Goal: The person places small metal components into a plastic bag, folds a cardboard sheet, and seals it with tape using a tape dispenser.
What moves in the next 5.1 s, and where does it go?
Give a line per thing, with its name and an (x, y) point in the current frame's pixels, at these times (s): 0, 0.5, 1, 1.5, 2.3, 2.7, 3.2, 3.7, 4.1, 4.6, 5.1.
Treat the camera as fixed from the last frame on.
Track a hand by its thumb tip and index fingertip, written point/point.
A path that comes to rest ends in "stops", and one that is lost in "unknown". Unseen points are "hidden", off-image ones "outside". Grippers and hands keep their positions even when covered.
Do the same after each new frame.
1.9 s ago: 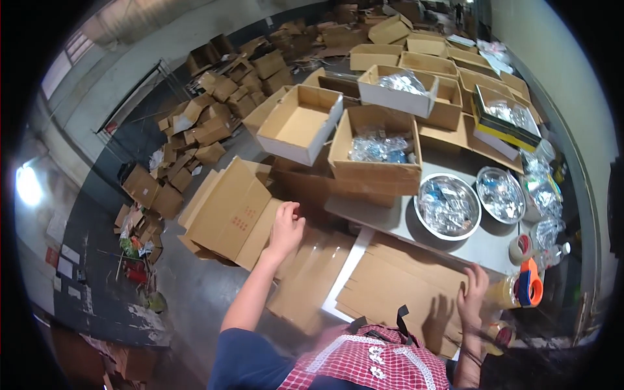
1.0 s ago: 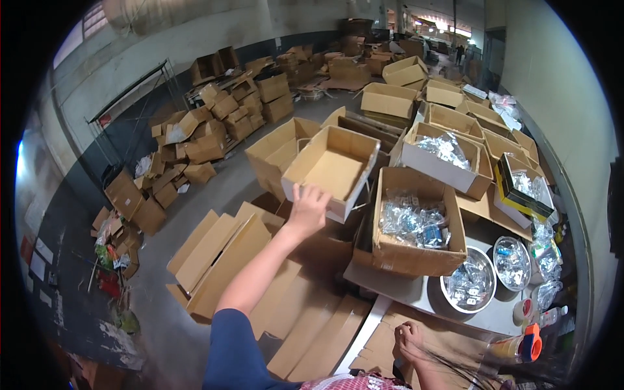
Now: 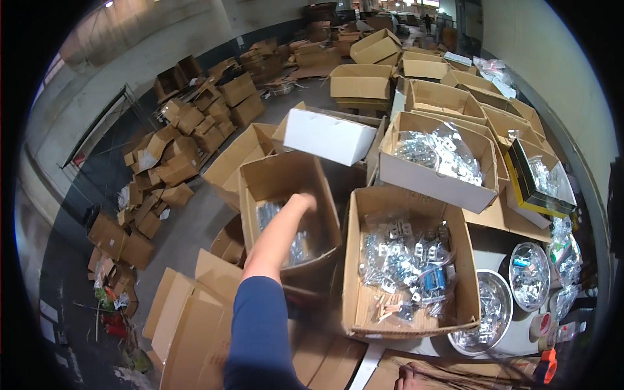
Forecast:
brown carton of bagged hardware: (409, 261) (409, 261) (409, 261) (409, 261) (405, 262) (442, 257) (438, 255) (438, 259) (440, 260) (437, 257) (418, 256)
bagged long metal rods: hidden hidden (316, 253) (375, 342) outside stops
left hand: (313, 209)/(311, 206) (315, 198)/(316, 189) (324, 242)/(324, 238) (372, 364)/(400, 328) (395, 365)/(405, 353) (336, 319)/(342, 319) (387, 280)/(390, 272) (394, 239)/(392, 234) (395, 244)/(395, 241) (366, 275)/(364, 273) (377, 365)/(362, 365)
right hand: (400, 377)/(402, 370) (403, 379)/(404, 371) (403, 379)/(405, 369) (402, 374)/(404, 365) (425, 331)/(434, 321) (471, 271)/(479, 286) (478, 275)/(476, 292) (487, 278)/(482, 282) (482, 281)/(477, 285) (480, 267)/(480, 277) (458, 293)/(460, 290)

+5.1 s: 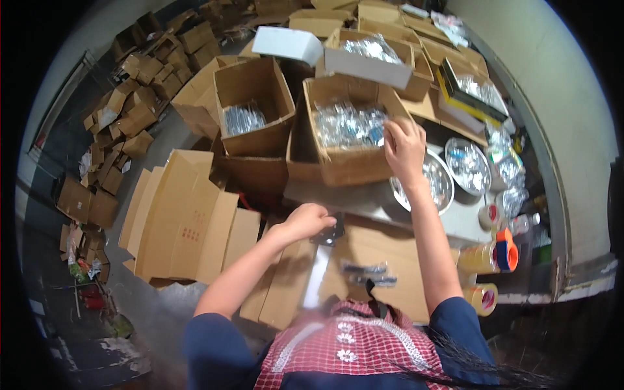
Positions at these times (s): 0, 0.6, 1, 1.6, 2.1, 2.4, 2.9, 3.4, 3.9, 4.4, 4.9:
brown carton of bagged hardware: (355, 129) (352, 129) (352, 129) (352, 129) (352, 129) (352, 129) (352, 129) (339, 123) stops
bagged long metal rods: (369, 274) (358, 273) (359, 272) (369, 250) (365, 251) (364, 251) (362, 259) (372, 261) stops
black metal plates: (330, 230) (341, 257) (346, 264) (359, 276) stops
large steel bowl: (424, 184) (424, 184) (424, 184) (424, 184) (424, 184) (424, 184) (424, 184) (424, 184) (412, 181) (410, 194) (415, 194)
clear bag of metal fittings: hidden hidden hidden hidden hidden hidden hidden hidden hidden (418, 212) (386, 234)
left hand: (333, 221)/(319, 225) (336, 254)/(331, 257) (341, 257)/(336, 263) (357, 266)/(354, 263) (347, 275)/(351, 255) (345, 257)/(349, 234) (341, 253)/(337, 231) (298, 157)/(312, 170) (314, 193)/(316, 198) (365, 256)/(364, 251) (351, 240)/(367, 247)
right hand: (386, 134)/(387, 129) (378, 288)/(372, 260) (374, 277)/(374, 260) (371, 273)/(367, 267) (382, 267)/(381, 253) (382, 263)/(379, 245) (384, 260)/(385, 236) (412, 223)/(419, 207) (429, 211)/(444, 203) (419, 216)/(434, 212) (403, 245)/(407, 242)

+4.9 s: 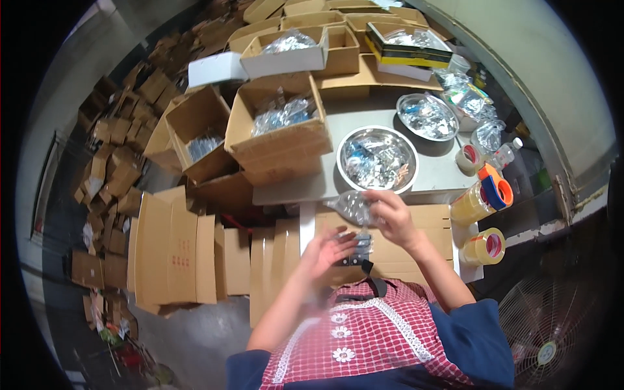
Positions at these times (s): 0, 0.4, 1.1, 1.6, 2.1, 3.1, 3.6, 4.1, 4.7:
clear bag of metal fittings: (353, 208) (349, 239) (342, 251) (348, 251) (349, 255) hidden hidden (357, 249) (357, 249)
clear bag of metal brackets: hidden hidden hidden hidden hidden (367, 229) (353, 244) (384, 235) (396, 244)
left hand: (325, 224)/(346, 227) (334, 240)/(334, 228) (327, 265)/(324, 260) (343, 272)/(338, 235) (345, 271)/(335, 235) (362, 234)/(362, 223) (341, 241)/(343, 234) (351, 250)/(346, 237) (362, 258)/(355, 232)
right hand: (375, 215)/(376, 210) (382, 250)/(379, 237) (356, 263)/(344, 247) (359, 265)/(355, 248) (364, 217)/(363, 197) (380, 217)/(374, 213) (369, 245)/(360, 227) (392, 249)/(390, 225) (406, 235)/(397, 221)

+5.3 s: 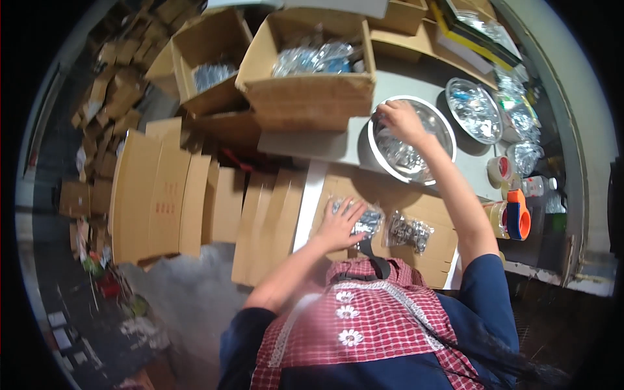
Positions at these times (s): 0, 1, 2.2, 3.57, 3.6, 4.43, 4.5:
small bag of blue parts: (387, 121) (434, 131) (389, 226) (395, 227) stops
clear bag of silver brackets: hidden hidden hidden (405, 134) (404, 130) (439, 156) (442, 156)
right hand: (384, 123)/(377, 112) (443, 129)/(438, 125) (395, 232)/(397, 214) (415, 136)/(409, 129) (416, 132)/(412, 126) (452, 148)/(446, 139) (458, 157)/(448, 146)

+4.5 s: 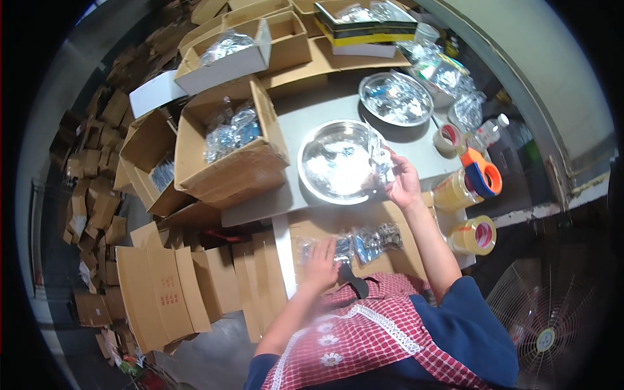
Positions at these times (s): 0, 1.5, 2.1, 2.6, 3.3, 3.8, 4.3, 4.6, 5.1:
clear bag of metal brackets: (386, 236) (397, 239) (399, 238) (394, 238) (387, 238) stops
clear bag of silver brackets: (380, 162) (414, 234) (417, 234) (419, 236) (400, 238) (403, 232) (405, 230) (407, 231) (413, 235)
left hand: (339, 263)/(333, 241) (364, 259)/(368, 227) (377, 251)/(377, 222) (399, 236)/(403, 228) (373, 258)/(375, 230) (372, 257)/(375, 228) (372, 256)/(375, 229) (377, 252)/(377, 227) (400, 224)/(392, 229)
right hand: (396, 155)/(382, 149) (417, 246)/(418, 223) (420, 246)/(425, 223) (419, 244)/(426, 227) (405, 246)/(400, 227) (403, 244)/(398, 223) (403, 242)/(401, 220) (412, 239)/(411, 215) (418, 245)/(418, 238)

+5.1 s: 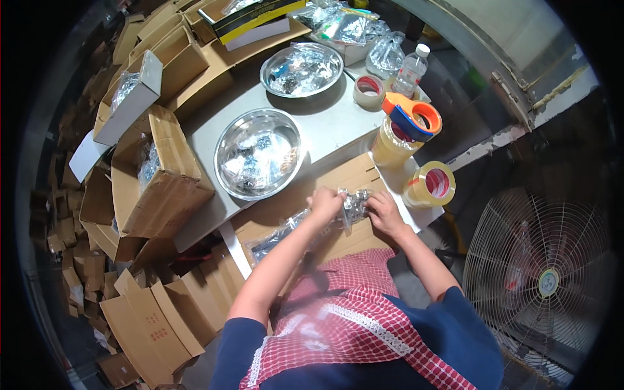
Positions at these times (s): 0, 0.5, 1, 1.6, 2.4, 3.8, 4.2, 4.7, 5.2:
large steel bowl: (259, 154) (259, 154) (259, 154) (258, 153) (233, 284) (242, 292) (229, 283) (242, 282) (285, 278)
clear bag of silver brackets: (356, 205) (349, 207) (344, 210) (356, 208) stops
clear bag of mixed hardware: hidden hidden (288, 161) (285, 157) (301, 233) hidden hidden (328, 237) (353, 233)
small bag of metal parts: hidden hidden hidden hidden (229, 287) (229, 287) (229, 287) (229, 287) (298, 261)
left hand: (346, 196)/(340, 202) (338, 206)/(326, 197) (328, 234)/(318, 208) (255, 186)/(266, 185) (244, 321)/(245, 311) (243, 326)/(248, 322) (234, 322)/(240, 319) (245, 320)/(253, 316) (269, 311)/(272, 306)
right hand: (371, 211)/(368, 205) (369, 206)/(364, 188) (358, 215)/(347, 198) (289, 161)/(284, 150) (292, 231)/(295, 231) (321, 241)/(313, 226) (334, 233)/(332, 226) (349, 240)/(345, 216) (309, 269)/(292, 264)

